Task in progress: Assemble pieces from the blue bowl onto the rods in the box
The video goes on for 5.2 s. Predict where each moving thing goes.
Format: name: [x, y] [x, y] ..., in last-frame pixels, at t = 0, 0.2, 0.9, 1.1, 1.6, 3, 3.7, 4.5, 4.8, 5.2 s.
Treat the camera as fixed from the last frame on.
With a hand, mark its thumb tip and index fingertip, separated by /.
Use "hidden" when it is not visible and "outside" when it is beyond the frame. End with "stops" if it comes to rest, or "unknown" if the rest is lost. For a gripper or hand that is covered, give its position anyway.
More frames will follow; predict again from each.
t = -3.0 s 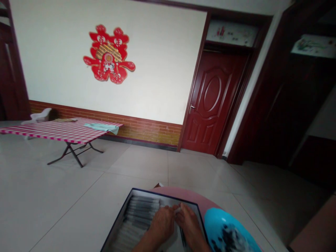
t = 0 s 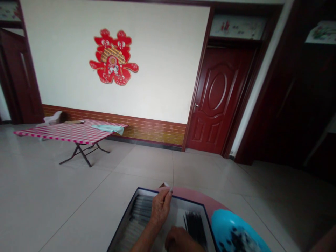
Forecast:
clear pen barrel: [167, 199] [168, 199] [175, 208] [175, 208] [174, 207] [168, 206] [170, 206] [169, 207] [163, 203] [164, 207]
small black pen piece: hidden [174, 208] [186, 201] [185, 201] [184, 203] [182, 208] [177, 201] [171, 195] [161, 192] hidden
left hand: [170, 192]/[174, 190] [171, 194]/[174, 190] [180, 209]/[187, 200] [179, 208]/[186, 200] [178, 209]/[184, 202] [176, 210]/[179, 212] [177, 209]/[180, 209] [169, 202]/[173, 206] [163, 196]/[165, 203] [173, 222]/[173, 219]
right hand: [172, 246]/[170, 245] [175, 216]/[172, 211] [187, 203]/[187, 199] [187, 205]/[187, 199] [184, 206]/[183, 200] [184, 205]/[183, 214] [183, 205]/[182, 215] [177, 204]/[174, 216] [172, 220]/[169, 218] [173, 218]/[172, 223]

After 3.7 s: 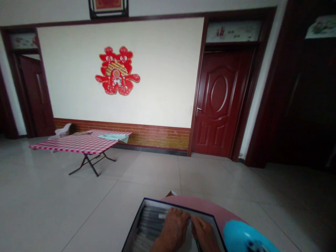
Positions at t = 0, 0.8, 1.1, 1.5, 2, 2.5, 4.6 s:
clear pen barrel: [177, 218] [176, 218] [171, 214] [171, 218] [160, 208] [159, 208] hidden
small black pen piece: [184, 212] [178, 205] [168, 202] hidden hidden hidden hidden
left hand: [185, 222]/[189, 221] [177, 214]/[181, 217] [170, 206]/[172, 214] [182, 235]/[182, 232] [160, 211]/[164, 212] [159, 207]/[163, 206] outside
right hand: [192, 216]/[191, 228] [185, 216]/[183, 229] [180, 233]/[177, 231] [181, 232]/[180, 237] [190, 219]/[187, 217] [172, 251]/outside unknown

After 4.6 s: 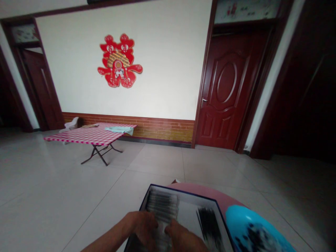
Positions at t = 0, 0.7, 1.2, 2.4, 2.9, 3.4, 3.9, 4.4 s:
clear pen barrel: hidden hidden hidden hidden hidden [177, 189] [178, 199] [179, 197]
thin black pen refill: hidden hidden hidden hidden hidden hidden [200, 217] [198, 206]
left hand: outside/[155, 234] outside/[165, 241] outside/[174, 243] unknown

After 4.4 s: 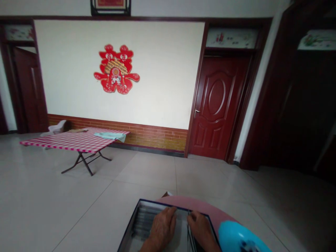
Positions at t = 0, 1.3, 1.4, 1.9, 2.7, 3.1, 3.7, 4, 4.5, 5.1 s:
clear pen barrel: [169, 213] [166, 223] [163, 224] [172, 214] [170, 219] [169, 217] [170, 215] [170, 218] [171, 223] [168, 221]
thin black pen refill: [190, 223] [186, 214] [180, 218] hidden hidden hidden hidden hidden hidden hidden
small black pen piece: hidden hidden hidden hidden hidden hidden [189, 211] [183, 215] [181, 221] [181, 220]
left hand: [173, 216]/[178, 209] [176, 220]/[180, 221] [174, 219]/[177, 224] [173, 220]/[181, 210] [173, 220]/[179, 216] [174, 219]/[179, 211] [175, 219]/[179, 211] [176, 220]/[181, 214] [177, 225]/[181, 223] [176, 222]/[178, 226]
right hand: [189, 217]/[187, 222] [183, 214]/[180, 217] [189, 210]/[186, 210] [192, 208]/[188, 208] outside outside [190, 210]/[187, 206] [185, 216]/[183, 213] [182, 220]/[179, 218] [183, 222]/[179, 218]

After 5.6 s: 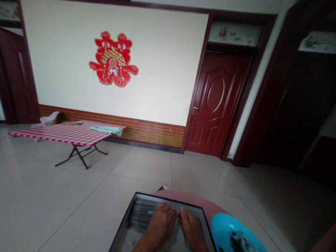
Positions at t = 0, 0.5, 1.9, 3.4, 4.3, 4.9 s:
clear pen barrel: [163, 213] [163, 214] [164, 214] [164, 200] [167, 207] [166, 210]
left hand: [174, 216]/[175, 221] [173, 216]/[174, 221] [174, 218]/[174, 222] [168, 201]/[168, 205] [168, 208]/[172, 200] [168, 212]/[173, 207]
right hand: [180, 209]/[178, 221] [179, 211]/[177, 222] [178, 212]/[177, 226] [173, 208]/[170, 223] [230, 231]/[224, 230] outside/[232, 251]

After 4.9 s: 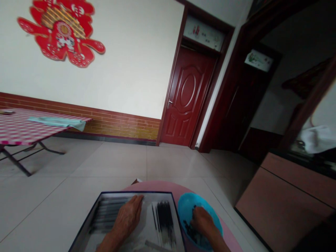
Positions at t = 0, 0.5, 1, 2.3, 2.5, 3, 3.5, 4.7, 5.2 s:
small translucent pen cap: hidden hidden [153, 197] [150, 200] [149, 201] [149, 204] stops
right hand: [196, 221]/[193, 220] [178, 198]/[177, 202] [155, 197]/[153, 194] [151, 199]/[149, 196] [150, 199]/[149, 198] [151, 195]/[151, 207] [150, 197]/[148, 203] [150, 199]/[148, 208] [150, 199]/[149, 207]

